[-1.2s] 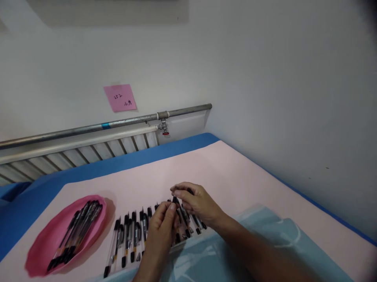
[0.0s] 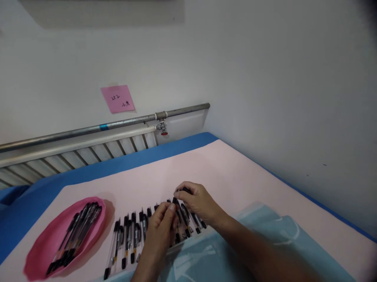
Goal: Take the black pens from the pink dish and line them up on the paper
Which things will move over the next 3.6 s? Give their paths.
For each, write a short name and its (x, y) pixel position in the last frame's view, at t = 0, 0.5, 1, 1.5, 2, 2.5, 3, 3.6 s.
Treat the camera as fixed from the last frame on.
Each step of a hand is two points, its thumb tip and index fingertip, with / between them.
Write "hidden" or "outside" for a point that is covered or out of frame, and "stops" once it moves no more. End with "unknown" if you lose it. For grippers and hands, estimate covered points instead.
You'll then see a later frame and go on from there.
black gel pen: (173, 205) (167, 212) (169, 211) (209, 193) (211, 200) stops
left hand: (176, 202)/(176, 213) (171, 201)/(172, 206) (171, 202)/(173, 212) (173, 203)/(178, 204) (180, 208)/(184, 212) (183, 210)/(187, 217) (186, 215)/(189, 226) (186, 216)/(188, 223)
right hand: (176, 193)/(176, 195) (186, 183)/(188, 185) (171, 197)/(169, 200) (206, 174)/(210, 176) (202, 185)/(207, 187) (203, 187)/(205, 190) (230, 209)/(223, 210) (223, 202)/(218, 202)

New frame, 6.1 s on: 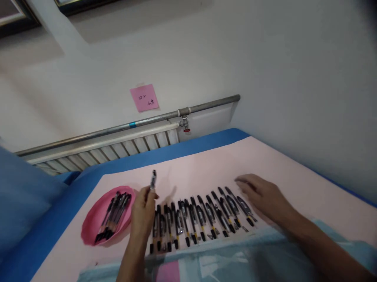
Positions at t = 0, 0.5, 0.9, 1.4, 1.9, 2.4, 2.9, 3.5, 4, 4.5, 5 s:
black gel pen: (152, 188) (216, 213) (216, 213) (217, 213) (211, 215) stops
left hand: (153, 191)/(155, 191) (215, 215)/(217, 204) (216, 218)/(217, 205) (217, 218)/(216, 204) (215, 218)/(217, 210) (220, 215)/(219, 225) (219, 215)/(218, 226) (219, 214)/(217, 226) (218, 214)/(217, 224) stops
right hand: (237, 183)/(232, 184) (218, 196)/(213, 205) (218, 200)/(213, 208) (227, 191)/(219, 196) (213, 203)/(216, 208) (214, 203)/(214, 203) (215, 203)/(215, 203) (214, 203)/(216, 203) (214, 205)/(213, 202) (213, 204)/(217, 204) (214, 204)/(214, 202)

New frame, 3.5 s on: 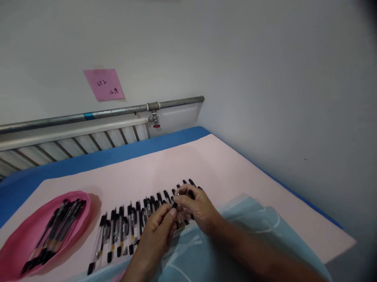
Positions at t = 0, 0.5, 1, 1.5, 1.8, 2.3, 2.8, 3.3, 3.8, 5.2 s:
black gel pen: (173, 207) (172, 206) (172, 207) (172, 206) (172, 207) (173, 207) (172, 207) (175, 211) (170, 227) (210, 188)
left hand: (178, 206)/(177, 217) (177, 206)/(178, 215) (178, 207)/(178, 213) (177, 206)/(177, 214) (178, 207)/(177, 214) (179, 207)/(177, 217) (176, 208)/(175, 217) (178, 211)/(175, 225) (175, 208)/(178, 217) (177, 211)/(183, 215)
right hand: (175, 196)/(177, 195) (175, 197)/(175, 195) (174, 197)/(178, 196) (175, 196)/(176, 195) (175, 197)/(175, 196) (176, 192)/(177, 193) (184, 184)/(185, 185) (201, 171)/(202, 173) (176, 195)/(178, 197) (201, 174)/(203, 174)

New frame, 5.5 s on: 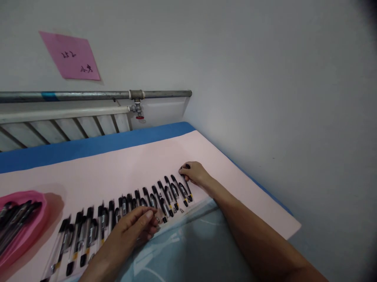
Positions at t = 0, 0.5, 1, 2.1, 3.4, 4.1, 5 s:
black gel pen: hidden hidden hidden outside (157, 205) (151, 209) (152, 212)
left hand: (154, 210)/(160, 214) (155, 211)/(159, 214) (153, 210)/(156, 212) (4, 223)/(5, 222) unknown
right hand: (180, 171)/(180, 172) (193, 183)/(191, 185) (189, 178)/(187, 172) (187, 176)/(186, 177) (157, 195)/(154, 205) (159, 194)/(161, 194) (154, 199)/(156, 198)

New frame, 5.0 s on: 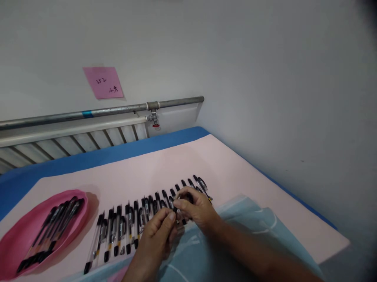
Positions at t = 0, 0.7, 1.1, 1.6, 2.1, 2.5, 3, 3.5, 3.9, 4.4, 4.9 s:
black gel pen: (174, 212) (171, 212) (173, 211) (173, 211) (173, 211) (173, 211) (173, 211) (161, 229) (169, 233) (177, 229) (219, 180)
left hand: (177, 209)/(175, 222) (175, 209)/(174, 222) (176, 209)/(174, 223) (176, 208)/(174, 223) (176, 209)/(174, 223) (176, 209)/(177, 222) (176, 209)/(177, 223) (170, 207)/(172, 217) (177, 214)/(175, 220) (179, 214)/(182, 219) (178, 214)/(181, 217)
right hand: (175, 200)/(176, 200) (175, 200)/(174, 199) (175, 199)/(176, 200) (176, 198)/(175, 198) (176, 198)/(175, 198) (183, 187)/(183, 190) (178, 197)/(178, 198) (200, 174)/(203, 176) (173, 199)/(175, 202) (175, 199)/(176, 198) (215, 166)/(220, 167)

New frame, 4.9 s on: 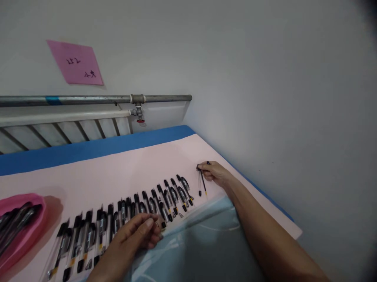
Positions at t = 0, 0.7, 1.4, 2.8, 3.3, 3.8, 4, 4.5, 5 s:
black gel pen: (201, 179) (195, 183) (192, 185) stops
black gel pen: hidden hidden hidden hidden outside (127, 195) (152, 204) (150, 213) (152, 212)
left hand: (156, 217)/(160, 220) (156, 219)/(163, 221) (156, 222)/(163, 222) (30, 204)/(36, 199) (14, 226)/(14, 220) (132, 205)/(142, 198) (147, 214)/(159, 208) (152, 215)/(162, 216) (153, 216)/(160, 207)
right hand: (198, 165)/(202, 166) (189, 174)/(192, 177) (198, 183)/(197, 188) (197, 168)/(194, 169) (174, 183)/(173, 182) (156, 193)/(155, 188) (156, 194)/(156, 189) (150, 202)/(155, 207) (164, 186)/(164, 191)

